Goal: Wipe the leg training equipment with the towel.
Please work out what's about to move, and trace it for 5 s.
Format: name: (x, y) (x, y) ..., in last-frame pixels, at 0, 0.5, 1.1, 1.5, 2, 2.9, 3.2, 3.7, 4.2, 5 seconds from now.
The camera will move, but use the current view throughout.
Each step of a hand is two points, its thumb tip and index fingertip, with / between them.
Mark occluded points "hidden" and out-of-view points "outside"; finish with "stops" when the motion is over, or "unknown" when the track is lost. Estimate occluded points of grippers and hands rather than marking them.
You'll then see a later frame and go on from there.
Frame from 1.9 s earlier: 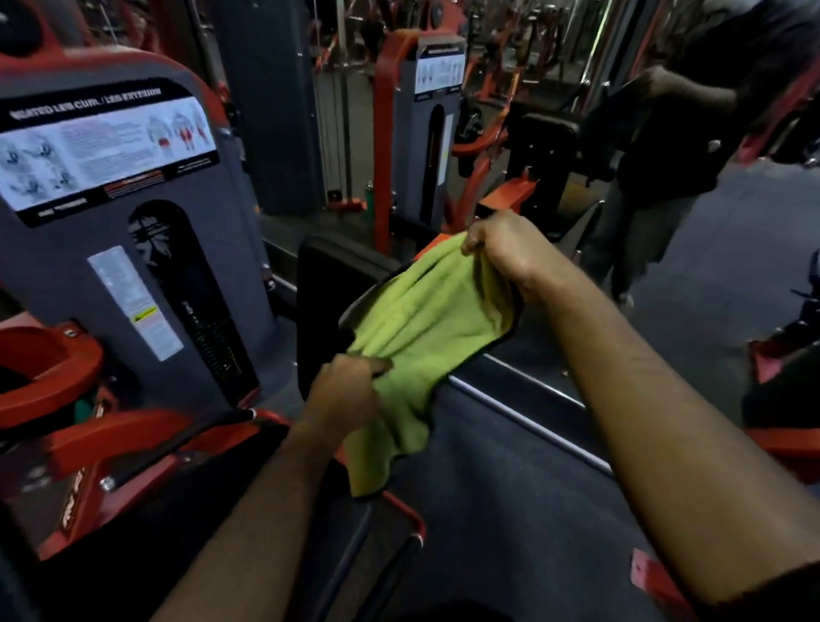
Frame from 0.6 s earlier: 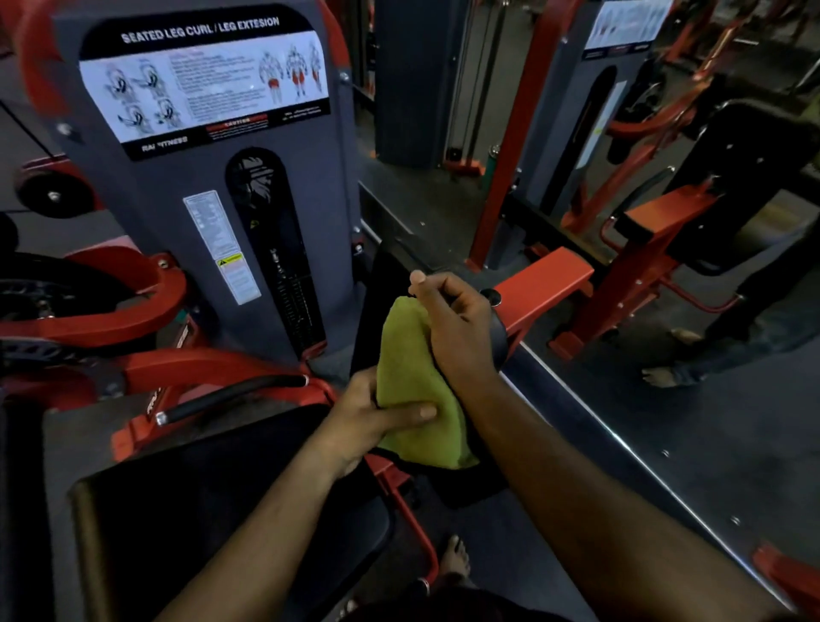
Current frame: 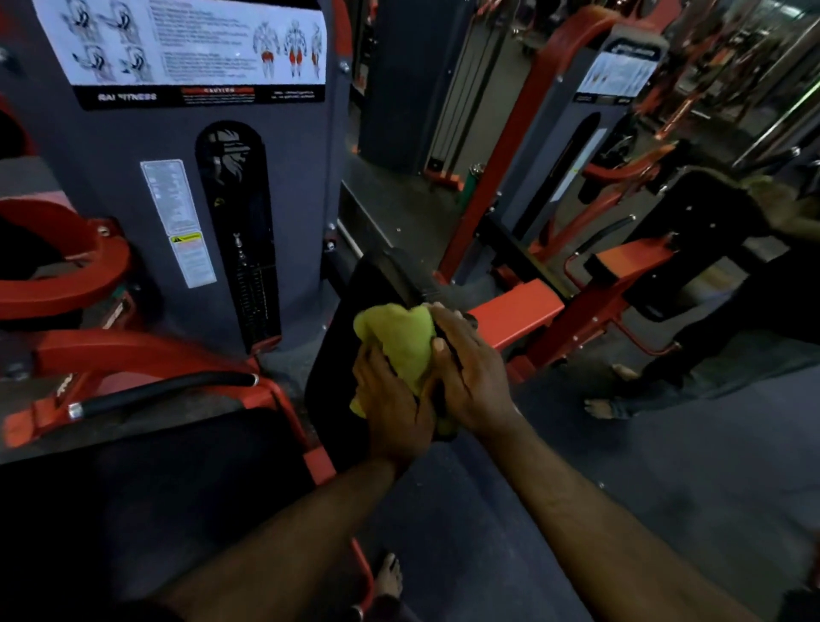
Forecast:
green microfiber towel: (400, 341) (392, 352) (376, 327) (367, 394) (341, 321) (349, 381) (329, 363) (331, 404) (355, 402) (343, 398)
left hand: (436, 363)/(384, 332) (415, 360)/(375, 332) (396, 332)/(358, 315) (388, 400)/(355, 386) (361, 329)/(328, 314) (339, 405)/(329, 390) (357, 423)/(334, 402) (361, 454)/(334, 417) (364, 472)/(335, 427) (363, 452)/(332, 409)
right hand: (441, 337)/(437, 307) (443, 336)/(434, 309) (444, 340)/(431, 311) (431, 360)/(426, 318) (373, 368)/(365, 321) (360, 377)/(356, 348) (327, 380)/(325, 357) (347, 412)/(341, 394) (365, 419)/(352, 398) (352, 411)/(349, 392)

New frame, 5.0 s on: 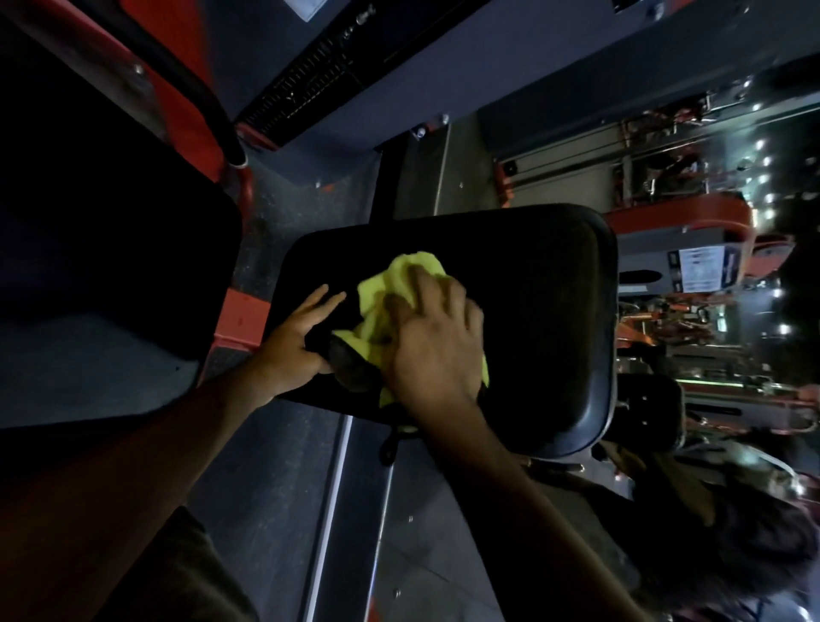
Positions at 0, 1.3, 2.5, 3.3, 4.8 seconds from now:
green microfiber towel: (397, 308) (415, 281) (306, 262) (323, 237) (297, 345)
left hand: (336, 367)/(345, 294) (276, 360)/(290, 315) (233, 301)/(273, 320) (204, 302)/(260, 337) (246, 305)/(273, 332)
right hand: (399, 331)/(404, 307) (415, 292)/(422, 268) (279, 297)/(293, 290) (276, 250)/(289, 235) (245, 381)/(239, 351)

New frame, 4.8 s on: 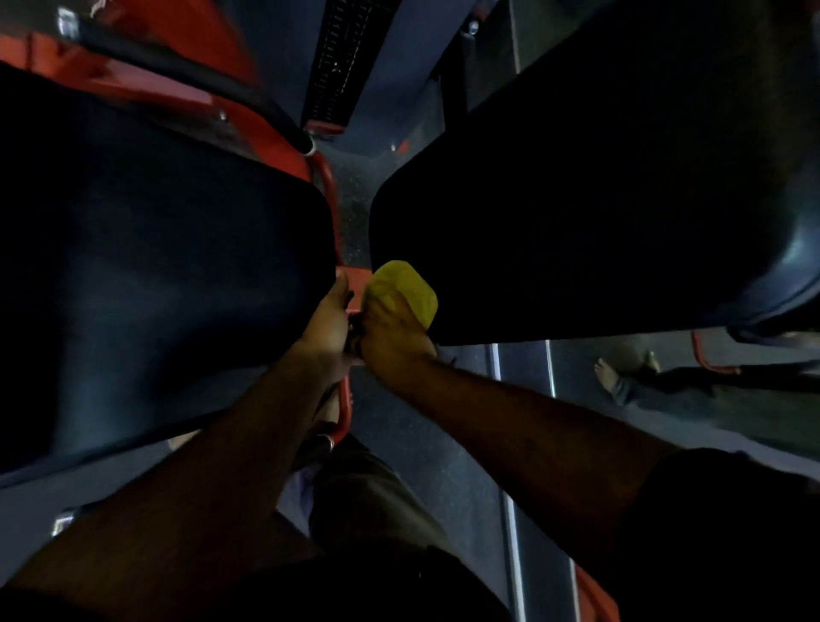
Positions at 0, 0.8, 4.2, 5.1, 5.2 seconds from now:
green microfiber towel: (402, 292) (737, 263) hidden (415, 320) (431, 316)
left hand: (340, 265)/(377, 287) (622, 145)/(664, 225) unknown
right hand: (366, 337)/(354, 313) (690, 331)/(678, 273) unknown

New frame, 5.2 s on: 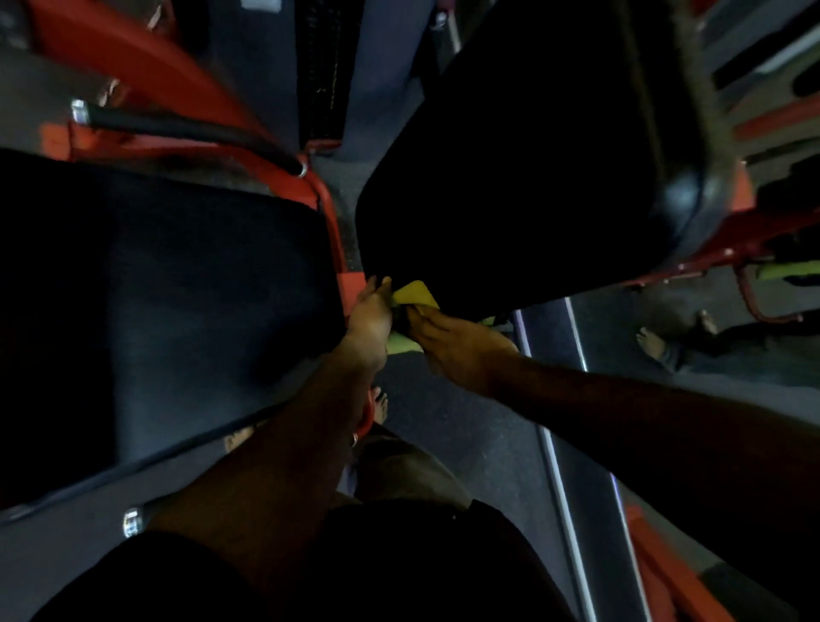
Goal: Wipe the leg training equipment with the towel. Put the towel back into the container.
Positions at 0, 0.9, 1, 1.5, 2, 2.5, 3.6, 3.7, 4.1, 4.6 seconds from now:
green microfiber towel: (411, 309) (640, 264) (678, 262) (715, 204) outside hidden hidden hidden hidden hidden
left hand: (390, 273)/(386, 283) (558, 230)/(634, 243) (601, 214)/(680, 236) (812, 65)/(749, 151) outside unknown
right hand: (429, 353)/(404, 318) (627, 306)/(600, 263) (660, 317)/(652, 241) (716, 226)/(804, 88) outside unknown

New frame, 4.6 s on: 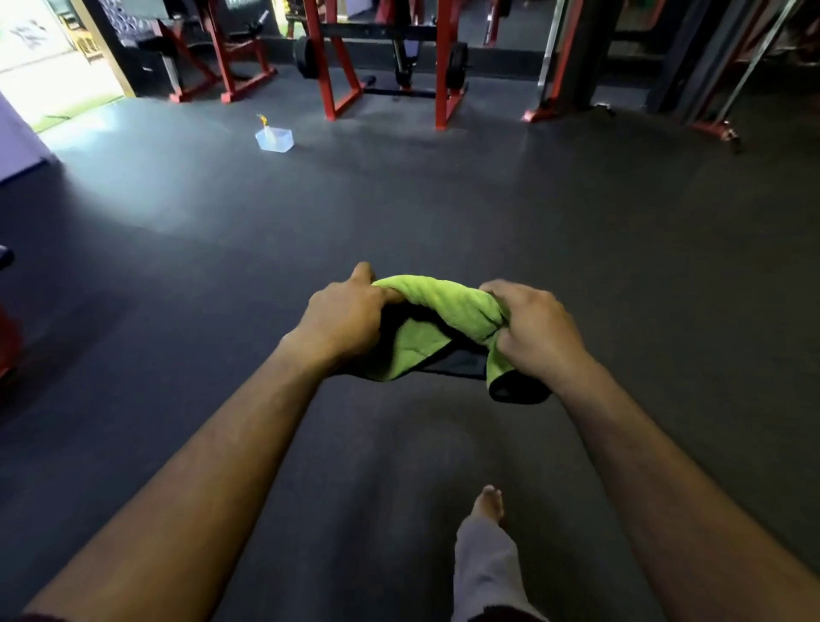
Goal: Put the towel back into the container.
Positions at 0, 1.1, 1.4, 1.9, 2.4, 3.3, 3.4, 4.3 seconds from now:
green microfiber towel: (438, 331) (369, 80) (348, 53) (309, 36) (284, 30) (264, 36) (257, 36) (264, 85)
left hand: (373, 312)/(404, 293) (360, 87)/(359, 79) (348, 44)/(342, 44) (304, 38)/(296, 24) (279, 23)/(277, 25) (257, 27)/(252, 40) (251, 32)/(247, 42) (258, 81)/(254, 87)
right hand: (506, 327)/(478, 292) (378, 82)/(377, 81) (350, 71)/(349, 79) (323, 43)/(331, 44) (290, 22)/(287, 30) (262, 28)/(262, 31) (257, 27)/(260, 32) (266, 80)/(276, 92)

